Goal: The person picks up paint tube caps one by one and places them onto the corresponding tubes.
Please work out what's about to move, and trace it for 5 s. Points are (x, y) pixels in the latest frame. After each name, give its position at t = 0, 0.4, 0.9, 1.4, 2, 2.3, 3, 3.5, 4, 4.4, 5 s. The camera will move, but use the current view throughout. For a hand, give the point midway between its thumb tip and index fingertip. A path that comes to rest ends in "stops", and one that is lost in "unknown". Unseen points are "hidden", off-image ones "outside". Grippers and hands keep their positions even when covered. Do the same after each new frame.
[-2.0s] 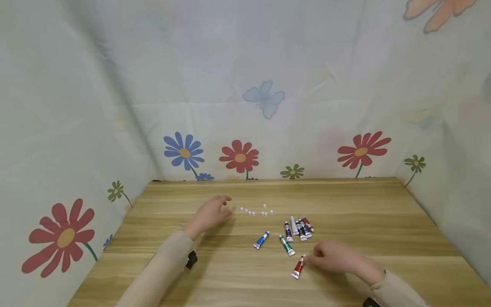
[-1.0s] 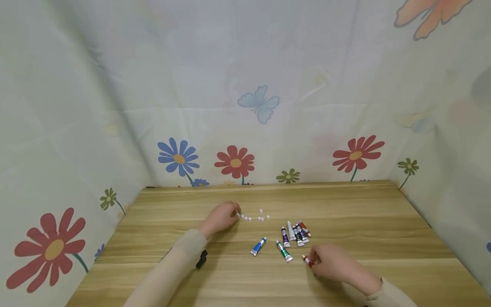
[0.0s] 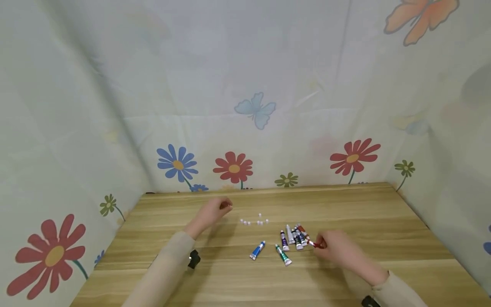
red paint tube: (316, 245) (316, 214) (299, 206) (285, 210) (284, 218) (281, 219) (281, 220) (278, 220) stops
small white cap: (230, 207) (227, 190) (241, 191) (261, 206) (269, 217) (268, 219) stops
left hand: (228, 205) (224, 189) (239, 192) (258, 207) (265, 216) (265, 217) (265, 219) (264, 219) (266, 221) (266, 221) (263, 218)
right hand: (308, 246) (310, 217) (294, 208) (280, 213) (279, 219) (278, 221) (277, 220) (275, 219) (276, 222) (275, 220) (272, 214)

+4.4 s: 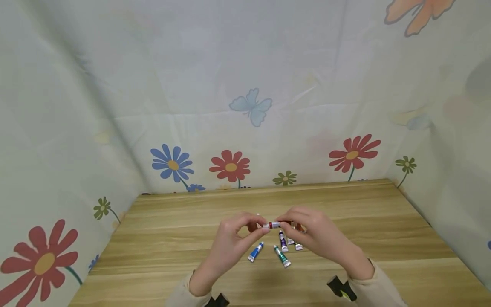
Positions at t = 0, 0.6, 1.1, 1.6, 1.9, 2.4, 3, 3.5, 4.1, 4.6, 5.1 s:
red paint tube: (276, 225) (274, 223) (274, 222) (277, 227) (278, 224) (270, 223) (271, 225) (273, 227) (276, 227) (276, 230) (278, 236)
small white cap: (265, 226) (262, 224) (262, 223) (266, 229) (260, 225) (253, 225) (253, 227) (256, 228) (259, 227) (259, 228) (262, 232)
left hand: (263, 225) (260, 222) (260, 222) (264, 226) (258, 224) (251, 223) (252, 225) (255, 226) (257, 227) (257, 227) (260, 230)
right hand: (272, 224) (269, 217) (268, 219) (273, 228) (267, 224) (275, 225) (272, 222) (276, 230) (278, 228) (276, 234) (277, 238)

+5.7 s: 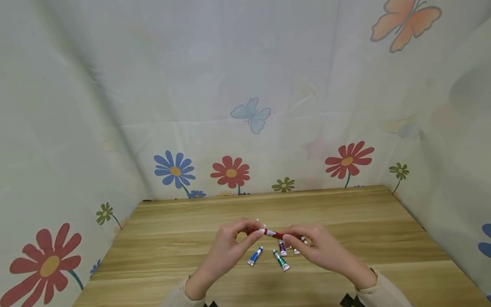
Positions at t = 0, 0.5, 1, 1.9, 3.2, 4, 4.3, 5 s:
red paint tube: (275, 235) (274, 230) (275, 225) (278, 214) (278, 197) (275, 203) stops
small white cap: (262, 231) (261, 229) (262, 226) (266, 215) (269, 198) (267, 204) stops
left hand: (259, 229) (258, 227) (260, 226) (262, 214) (265, 197) (260, 202) (260, 203) (255, 199)
right hand: (275, 237) (275, 231) (276, 226) (280, 213) (279, 194) (276, 203) (275, 204) (279, 199)

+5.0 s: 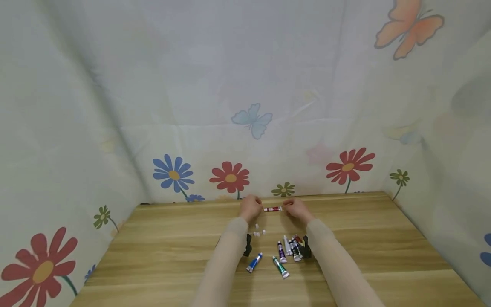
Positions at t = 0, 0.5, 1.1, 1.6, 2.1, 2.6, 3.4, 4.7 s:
reddish-brown paint tube: (299, 240) (299, 240) (299, 240) (301, 240) (302, 240) (304, 241) (305, 231) (305, 202)
small white cap: hidden (239, 231) (239, 231) (239, 231) (239, 233) (238, 235) (236, 226) (238, 206)
left hand: (255, 204) (228, 204) (230, 222) (237, 232) (237, 234) (234, 235) (233, 224) (235, 206)
right hand: (279, 204) (301, 200) (297, 218) (296, 237) (295, 239) (299, 243) (298, 232) (295, 203)

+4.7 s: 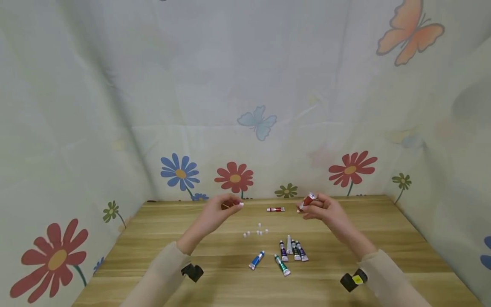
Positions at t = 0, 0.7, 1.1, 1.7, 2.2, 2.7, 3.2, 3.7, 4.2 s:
reddish-brown paint tube: (307, 202) (300, 197) (295, 202) (297, 205) (291, 213) (287, 220) (282, 214) stops
small white cap: (242, 204) (260, 203) (274, 205) (279, 207) (274, 213) (275, 219) (265, 212) (260, 210) (264, 213)
left hand: (239, 204) (256, 203) (270, 204) (275, 206) (269, 212) (271, 217) (262, 210) (257, 207) (261, 212)
right hand: (297, 203) (289, 198) (285, 203) (285, 206) (281, 213) (279, 219) (282, 210) (282, 214) (284, 215)

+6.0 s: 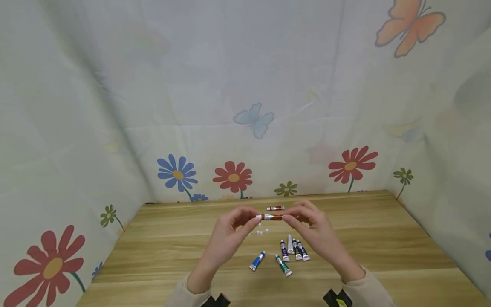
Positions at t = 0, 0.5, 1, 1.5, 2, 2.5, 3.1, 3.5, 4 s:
reddish-brown paint tube: (272, 217) (275, 219) (274, 221) (273, 222) (277, 219) (281, 209) (279, 197) (278, 200) (277, 208)
small white cap: (259, 217) (261, 220) (260, 222) (260, 223) (264, 221) (268, 211) (268, 199) (269, 202) (268, 209)
left hand: (255, 215) (259, 219) (257, 220) (257, 222) (262, 222) (265, 209) (265, 198) (265, 201) (264, 207)
right hand: (278, 216) (279, 215) (278, 217) (277, 219) (280, 213) (284, 203) (281, 193) (280, 195) (279, 204)

